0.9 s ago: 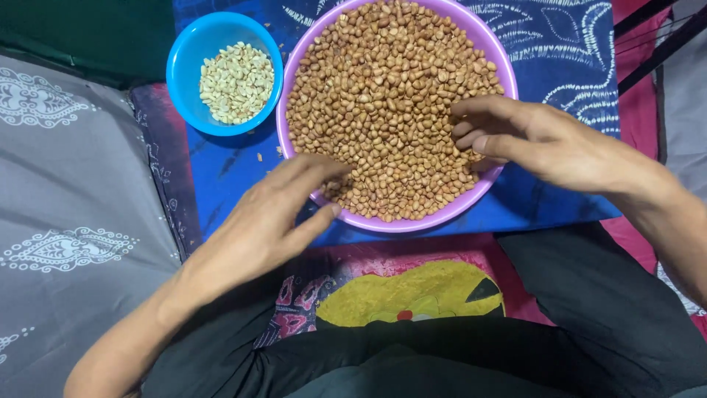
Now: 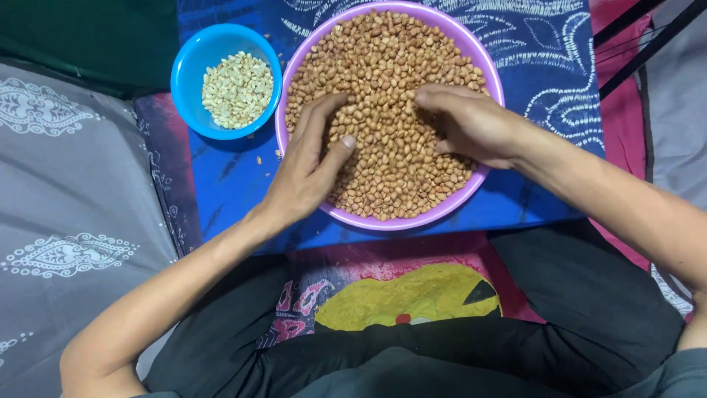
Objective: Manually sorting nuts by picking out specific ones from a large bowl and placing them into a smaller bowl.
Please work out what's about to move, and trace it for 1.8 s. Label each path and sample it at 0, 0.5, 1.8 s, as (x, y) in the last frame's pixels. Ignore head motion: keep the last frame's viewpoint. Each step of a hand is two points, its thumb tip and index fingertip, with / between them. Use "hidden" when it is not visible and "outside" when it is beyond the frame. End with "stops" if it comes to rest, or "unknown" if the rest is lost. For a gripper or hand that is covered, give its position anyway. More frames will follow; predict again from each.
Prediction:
handful of brown peanuts: hidden (378, 106) (402, 101)
left hand: (350, 138)/(347, 94) (381, 150)/(363, 76) (327, 105)/(346, 83)
right hand: (422, 98)/(405, 92) (411, 69)/(398, 91) (447, 24)/(422, 52)

